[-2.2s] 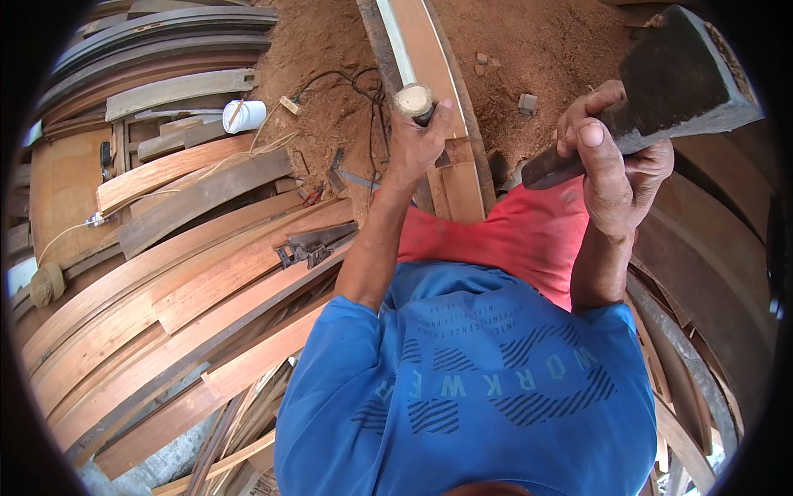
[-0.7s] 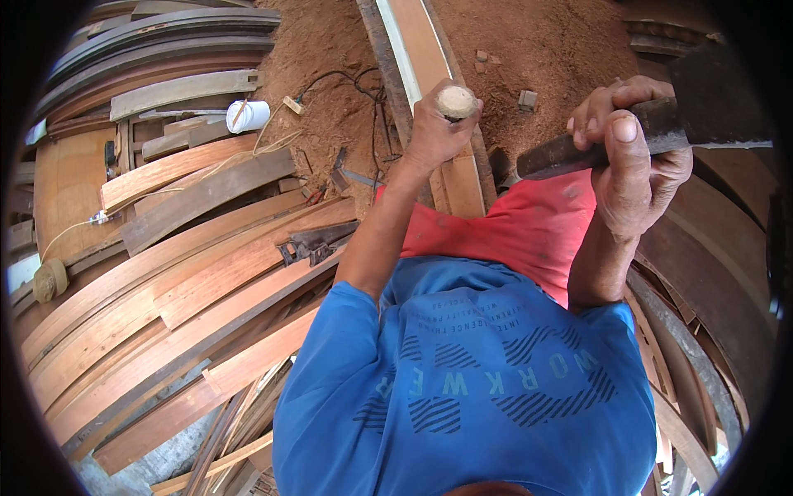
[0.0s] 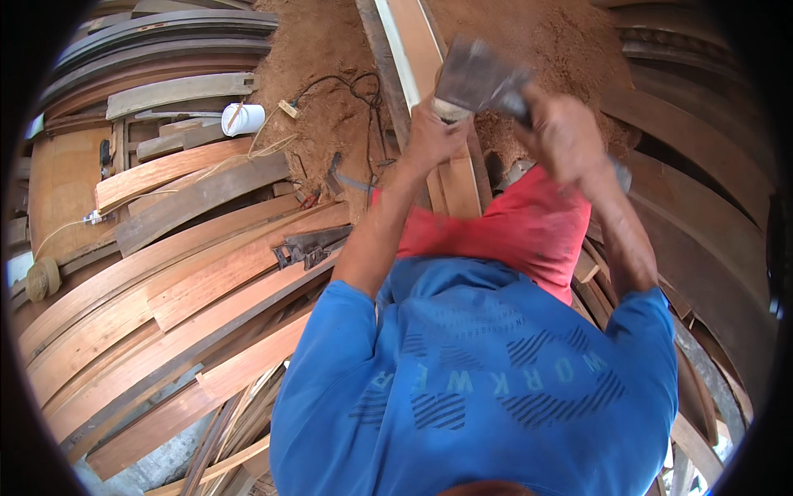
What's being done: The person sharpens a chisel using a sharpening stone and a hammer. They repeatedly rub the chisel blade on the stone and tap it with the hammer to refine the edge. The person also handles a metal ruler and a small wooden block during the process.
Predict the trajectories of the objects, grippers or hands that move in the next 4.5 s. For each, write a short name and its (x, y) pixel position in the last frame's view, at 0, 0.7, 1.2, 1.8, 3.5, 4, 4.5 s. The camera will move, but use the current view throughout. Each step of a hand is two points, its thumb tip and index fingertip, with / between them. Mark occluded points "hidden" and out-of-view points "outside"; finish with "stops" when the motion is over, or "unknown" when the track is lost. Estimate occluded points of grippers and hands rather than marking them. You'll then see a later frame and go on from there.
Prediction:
wooden-handled chisel: (450, 112) (454, 130) (455, 139) (415, 112) (433, 118) (443, 119) (448, 131)
hatchet with dark handle: (498, 89) (562, 59) (511, 94) (632, 110) (567, 30) (565, 49) (697, 71)
left hand: (473, 114)/(461, 107) (471, 138)/(462, 127) (474, 130)/(463, 128) (445, 102)/(432, 114) (461, 113)/(448, 116) (471, 116)/(457, 118) (479, 124)/(464, 125)
right hand: (529, 128)/(520, 102) (552, 111)/(557, 84) (525, 137)/(530, 121) (554, 143)/(564, 139) (543, 77)/(555, 57) (539, 120)/(534, 100) (573, 88)/(584, 85)

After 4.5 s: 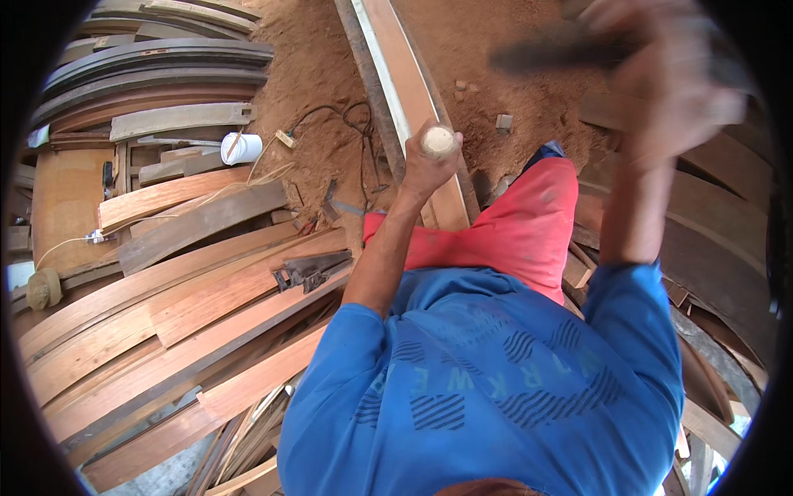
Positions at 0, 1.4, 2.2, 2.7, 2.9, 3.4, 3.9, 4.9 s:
wooden-handled chisel: (437, 144) (414, 128) (442, 148) (448, 153) (451, 160) (451, 157) (419, 136) (442, 138)
hatchet with dark handle: (644, 52) (649, 110) (485, 134) (674, 92) (502, 117) (492, 122) (581, 90) (498, 92)
left hand: (465, 136)/(452, 137) (439, 115)/(429, 127) (469, 130)/(454, 133) (471, 144)/(458, 147) (470, 140)/(457, 146) (472, 145)/(464, 135) (440, 123)/(431, 132) (468, 122)/(454, 130)
right hand: (537, 88)/(547, 84) (565, 118)/(577, 126) (505, 135)/(509, 123) (683, 55)/(678, 59) (516, 147)/(523, 129) (514, 160)/(512, 137) (531, 133)/(538, 101) (519, 139)/(515, 105)

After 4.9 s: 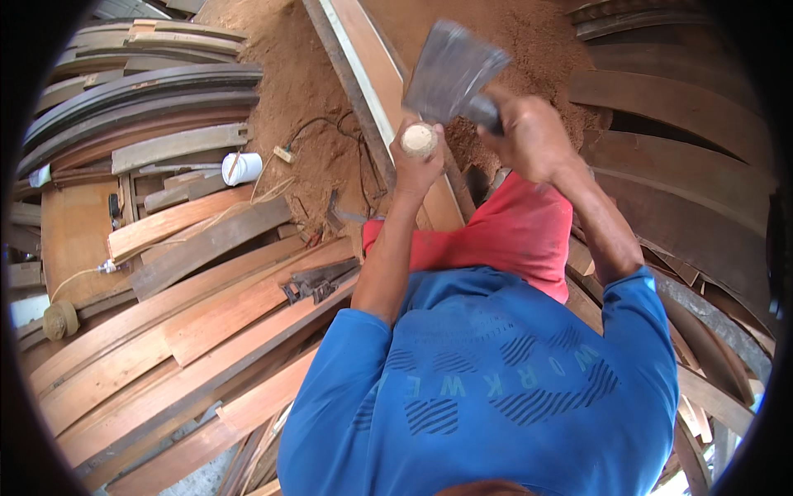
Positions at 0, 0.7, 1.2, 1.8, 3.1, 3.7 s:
wooden-handled chisel: (419, 141) (435, 145) (401, 137) (393, 136) (422, 126) (393, 125)
hatchet with dark handle: (465, 87) (522, 54) (476, 85) (566, 32) (625, 54) (481, 75)
left hand: (443, 122)/(430, 131) (456, 131)/(441, 140) (420, 116)/(409, 125) (417, 120)/(405, 131) (446, 114)/(432, 122) (415, 117)/(405, 116)
right hand: (493, 132)/(484, 97) (500, 93)/(506, 72) (473, 138)/(476, 117) (508, 59)/(517, 58) (590, 17)/(596, 25) (474, 128)/(477, 100)

